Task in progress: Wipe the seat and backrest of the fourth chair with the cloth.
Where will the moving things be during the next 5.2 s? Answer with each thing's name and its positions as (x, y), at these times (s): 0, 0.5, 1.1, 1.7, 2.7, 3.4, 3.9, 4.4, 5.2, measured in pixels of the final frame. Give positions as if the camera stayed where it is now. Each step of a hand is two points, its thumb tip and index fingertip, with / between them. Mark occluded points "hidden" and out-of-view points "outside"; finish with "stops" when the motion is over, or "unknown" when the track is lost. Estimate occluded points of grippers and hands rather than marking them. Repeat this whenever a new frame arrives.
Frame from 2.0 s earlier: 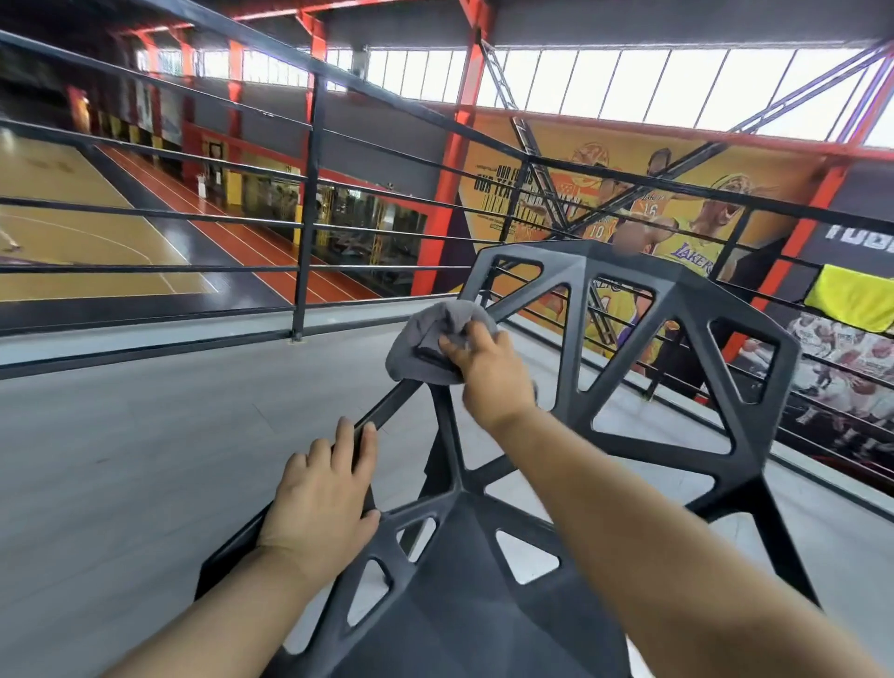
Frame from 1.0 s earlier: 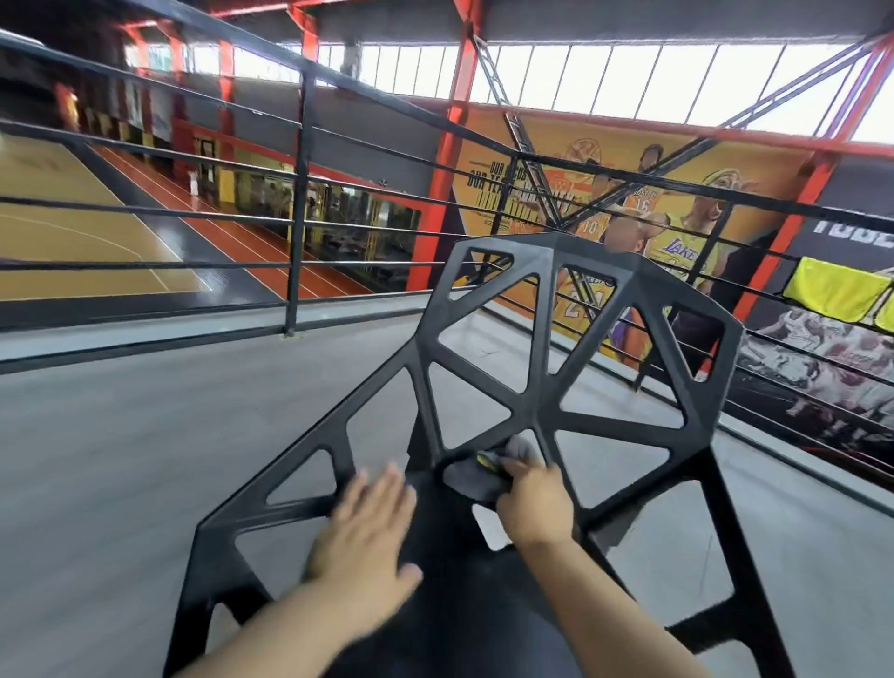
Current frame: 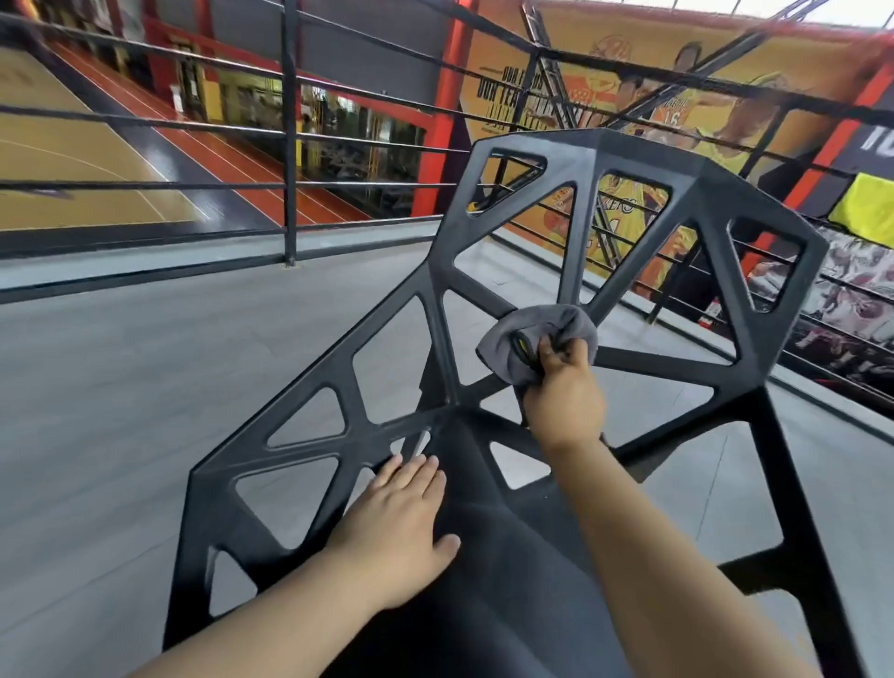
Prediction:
gray and yellow cloth: (536, 341) (479, 398) (561, 351) (572, 440) (598, 479) (727, 424) (644, 542) (651, 568) outside
left hand: (462, 517)/(448, 445) (466, 523)/(454, 449) (466, 520)/(453, 449) (466, 521)/(453, 454) (465, 521)/(453, 456) (464, 521)/(449, 454) (469, 527)/(454, 461) (467, 529)/(452, 462) (470, 537)/(456, 474)
right hand: (533, 380)/(540, 341) (478, 432)/(469, 416) (571, 394)/(567, 368) (594, 461)/(586, 445) (596, 490)/(586, 475) (726, 433)/(734, 419) (658, 555)/(646, 522) (649, 582)/(620, 549) outside

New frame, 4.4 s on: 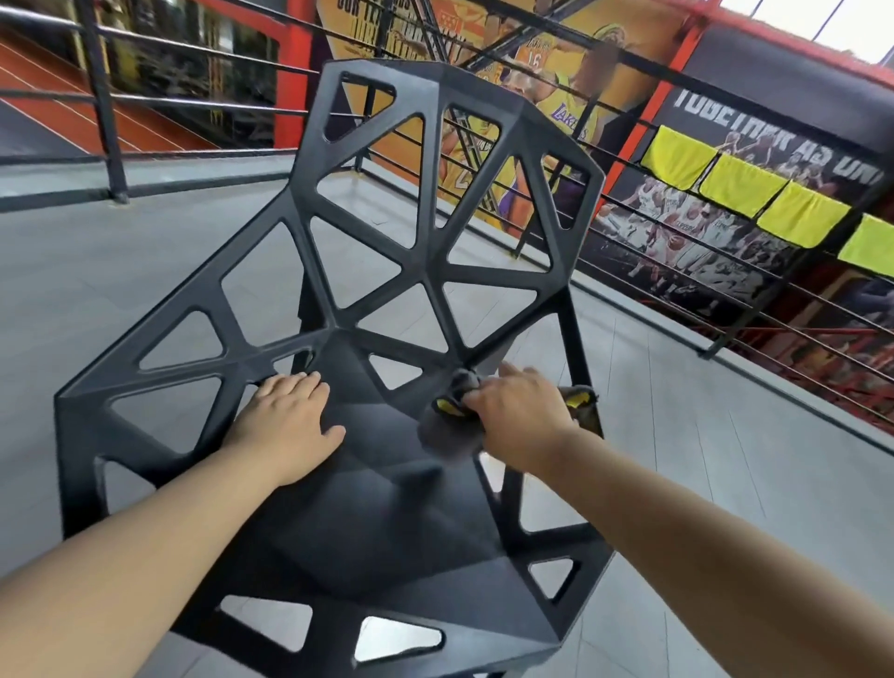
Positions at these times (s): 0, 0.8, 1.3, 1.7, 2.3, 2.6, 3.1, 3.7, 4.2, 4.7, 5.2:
gray and yellow cloth: (482, 412) (494, 527) (590, 485) (583, 362) (570, 213) (569, 147) (491, 89) (454, 77) (527, 99) (520, 113) (613, 172)
left hand: (347, 414)/(331, 367) (350, 420)/(336, 377) (391, 428)/(387, 391) (430, 437)/(427, 371) (424, 275)/(424, 212) (407, 270)/(412, 232) (401, 278)/(404, 220) (423, 241)/(399, 202) (462, 148)/(438, 108) (476, 113)/(462, 38) (512, 127)/(487, 68)
right hand: (479, 421)/(463, 406) (500, 580)/(456, 560) (593, 506)/(573, 497) (532, 359)/(519, 349) (542, 230)/(534, 180) (548, 155)/(547, 99) (471, 105)/(461, 53) (480, 73)/(463, 51) (540, 94)/(542, 86) (498, 98)/(498, 83) (613, 167)/(622, 168)

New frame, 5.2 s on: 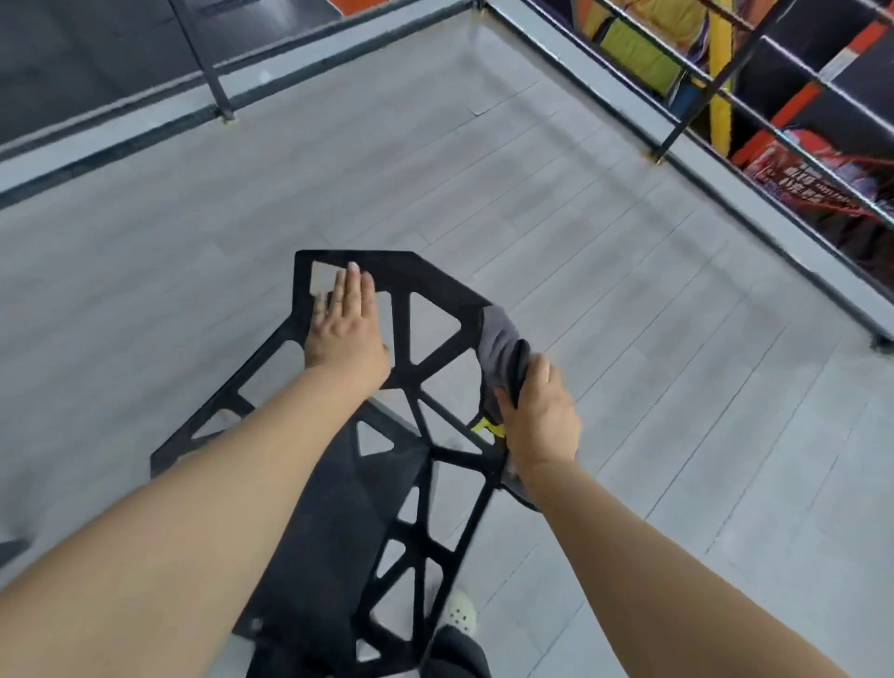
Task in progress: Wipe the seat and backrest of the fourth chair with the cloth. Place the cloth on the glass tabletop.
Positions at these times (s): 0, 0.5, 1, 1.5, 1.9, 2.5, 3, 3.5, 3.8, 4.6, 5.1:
gray and yellow cloth: (504, 384) (511, 418) (494, 452) (314, 525) (242, 607) (129, 587) (165, 597) outside outside hidden hidden
black geometric lattice chair: (370, 426) (362, 435) (348, 453) (220, 484) (150, 525) (78, 541) stops
left hand: (381, 337)/(360, 265) (413, 566)/(400, 513) (411, 609)/(417, 584) outside/(235, 648) outside outside outside outside outside unknown
right hand: (502, 382)/(526, 374) (514, 410)/(537, 417) (498, 432)/(518, 429) (301, 509)/(328, 490) (240, 589)/(264, 562) (110, 566)/(118, 532) (144, 583)/(145, 565) outside outside unknown

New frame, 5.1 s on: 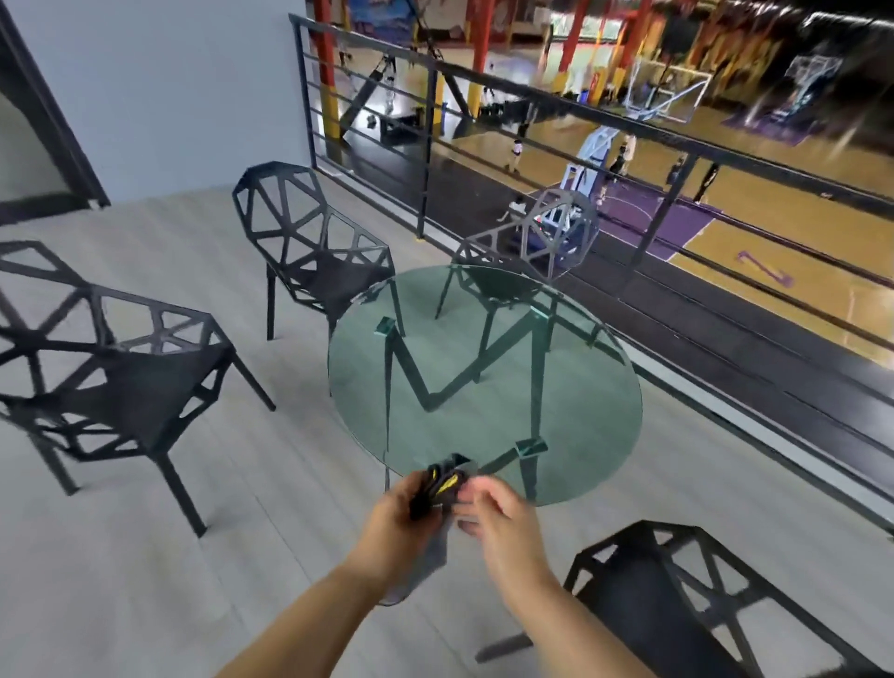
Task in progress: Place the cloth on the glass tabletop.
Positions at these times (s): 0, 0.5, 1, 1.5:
gray and yellow cloth: (430, 520) (407, 494) (426, 425) (421, 424)
left hand: (443, 517)/(453, 491) (389, 466)/(398, 456) (417, 404)/(407, 371) (384, 429)/(406, 393)
right hand: (475, 500)/(455, 490) (451, 484)/(454, 468) (466, 416)/(484, 393) (438, 441)/(442, 404)

